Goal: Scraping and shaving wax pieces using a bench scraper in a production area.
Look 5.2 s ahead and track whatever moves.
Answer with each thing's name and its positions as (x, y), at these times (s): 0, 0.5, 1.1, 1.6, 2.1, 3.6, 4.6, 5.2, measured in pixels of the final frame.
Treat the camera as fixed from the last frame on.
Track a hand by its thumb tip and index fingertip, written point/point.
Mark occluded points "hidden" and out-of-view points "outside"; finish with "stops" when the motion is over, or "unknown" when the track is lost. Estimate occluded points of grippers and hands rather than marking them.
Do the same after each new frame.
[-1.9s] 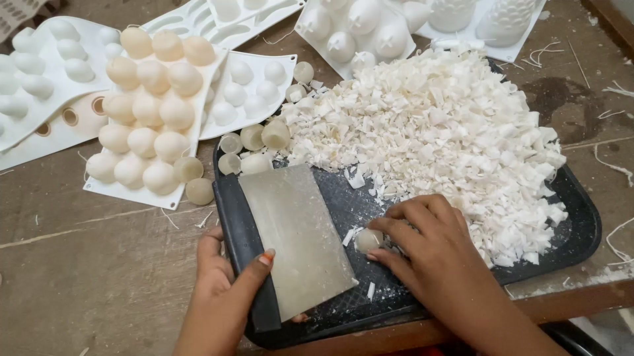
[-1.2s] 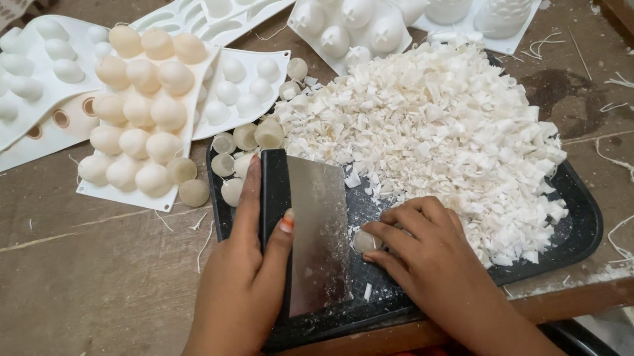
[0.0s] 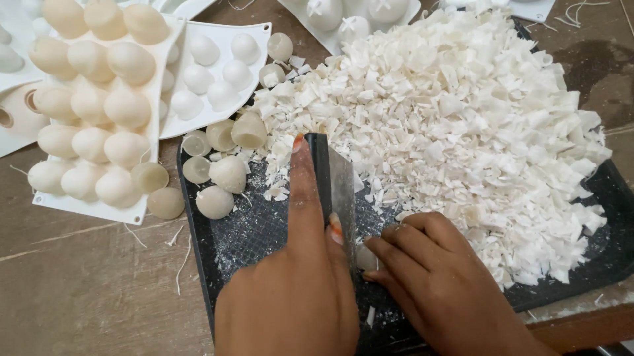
metal bench scraper with black handle: (335, 208) (297, 253) (309, 253) (333, 233) (350, 212) (323, 252) (325, 228) (328, 253)
small round translucent wax piece: (367, 257) (369, 259) (373, 257) (374, 254) (371, 252) (380, 260) stops
left hand: (331, 239)/(282, 162) (271, 233)/(229, 177) (284, 243)/(239, 171) (322, 255)/(268, 174) (353, 269)/(309, 181) (308, 249)/(254, 170) (311, 222)/(269, 141) (314, 241)/(262, 157)
right hand: (373, 278)/(368, 242) (375, 280)/(372, 245) (377, 279)/(373, 243) (379, 274)/(375, 239) (387, 274)/(377, 237) (382, 282)/(379, 248) (381, 284)/(378, 248) (392, 282)/(376, 245)

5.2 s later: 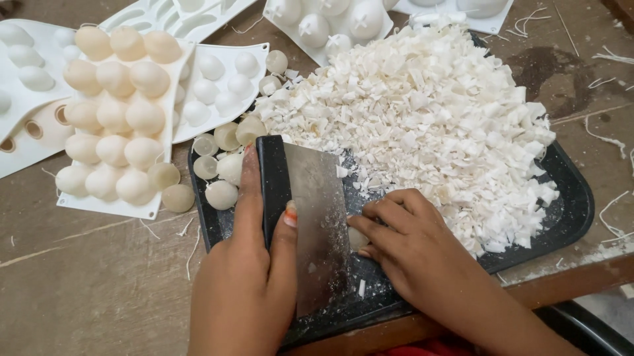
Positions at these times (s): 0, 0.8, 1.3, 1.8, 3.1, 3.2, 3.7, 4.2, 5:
metal bench scraper with black handle: (305, 223) (328, 188) (328, 183) (304, 216) (292, 234) (296, 227) (314, 220) (305, 220) (321, 186)
small round translucent wax piece: (358, 237) (355, 235) (355, 238) (363, 230) (359, 236) (363, 235) (371, 240) (359, 237) (357, 237)
left hand: (292, 213)/(245, 143) (334, 222)/(288, 140) (332, 207)/(287, 130) (280, 201)/(239, 157) (271, 217)/(222, 166) (278, 209)/(231, 151) (299, 213)/(246, 153) (290, 215)/(244, 148) (326, 213)/(282, 136)
right hand: (367, 255)/(351, 222) (365, 252)/(355, 216) (367, 256)/(357, 219) (369, 247)/(362, 215) (363, 257)/(357, 227) (364, 256)/(362, 226) (369, 257)/(368, 232) (362, 260)/(362, 229) (365, 258)/(363, 230)

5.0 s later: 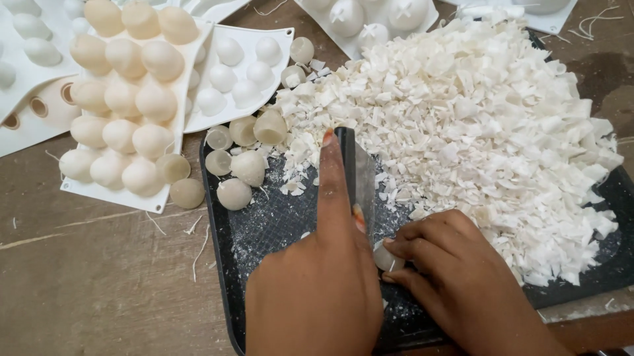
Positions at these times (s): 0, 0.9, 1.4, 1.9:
metal bench scraper with black handle: (358, 202) (331, 259) hidden hidden
left hand: (362, 233)/(317, 143) (314, 251)/(263, 176) unknown

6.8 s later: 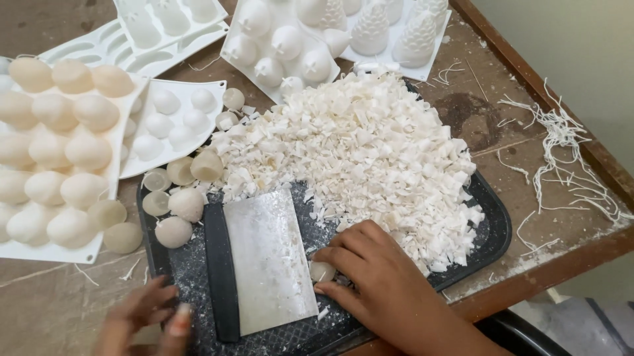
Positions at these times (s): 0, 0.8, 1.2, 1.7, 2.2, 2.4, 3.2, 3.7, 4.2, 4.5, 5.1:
metal bench scraper with black handle: (261, 265) (234, 278) (217, 291) (221, 283) (235, 271) (249, 265) (281, 222) (274, 249) (264, 269) (268, 263) (269, 262)
left hand: (193, 307)/(162, 280) (214, 280)/(187, 250) (200, 296)/(163, 256) (209, 287)/(174, 248) (228, 271)/(174, 216) (244, 266)/(191, 208) (285, 247)/(240, 177) (271, 255)/(228, 187) (255, 265)/(204, 200) (261, 266)/(209, 198) (264, 265)/(212, 202)
right hand: (320, 292)/(317, 259) (335, 300)/(315, 256) (337, 285)/(315, 247) (328, 281)/(300, 260) (325, 283)/(315, 255) (324, 285)/(320, 258) (327, 289)/(322, 262) stops

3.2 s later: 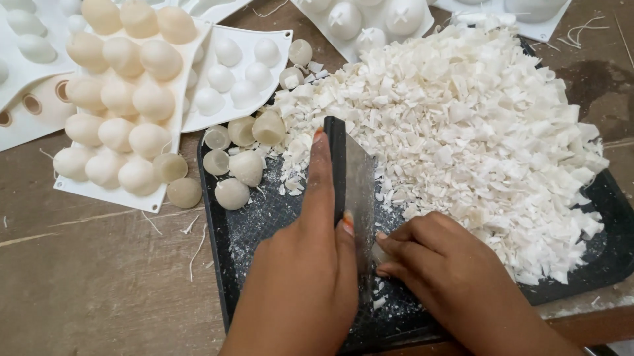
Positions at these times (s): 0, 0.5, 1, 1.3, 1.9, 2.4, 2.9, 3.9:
metal bench scraper with black handle: (352, 203) (341, 231) (330, 255) (334, 248) (335, 246) (355, 224) (363, 209) (313, 260)
left hand: (349, 226)/(309, 142) (333, 232)/(295, 152) (317, 241)/(271, 164) (322, 243)/(275, 162) (325, 241)/(278, 166) (347, 235)/(305, 152) (361, 230)/(322, 147) (303, 244)/(254, 167)

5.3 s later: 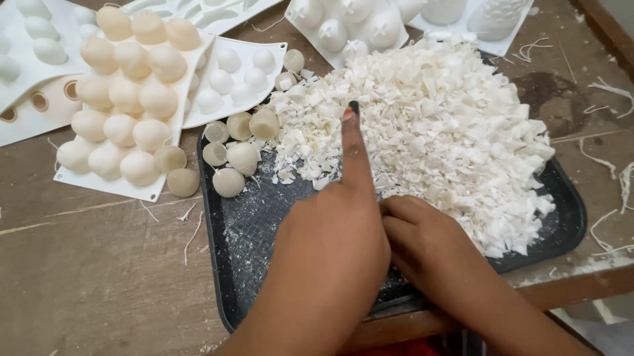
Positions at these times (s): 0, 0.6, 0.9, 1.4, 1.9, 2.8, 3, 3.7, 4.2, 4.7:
metal bench scraper with black handle: (357, 124) (307, 221) (298, 224) (319, 220) (337, 205) (364, 137) (362, 153) (364, 139) (308, 206) (336, 210)
left hand: (366, 216)/(329, 120) (298, 217)/(246, 163) (283, 222)/(235, 164) (308, 229)/(260, 156) (341, 230)/(291, 152) (380, 249)/(348, 150) (371, 241)/(337, 145) (370, 216)/(338, 124) (304, 205)/(260, 137) (324, 224)/(284, 148)
right hand: (384, 249)/(374, 227) (373, 254)/(370, 227) (370, 258)/(373, 230) (370, 258)/(375, 231) (370, 256)/(375, 230) (388, 257)/(377, 234) (389, 257)/(374, 226) (389, 254)/(377, 231) (376, 256)/(371, 226) (377, 256)/(371, 228)

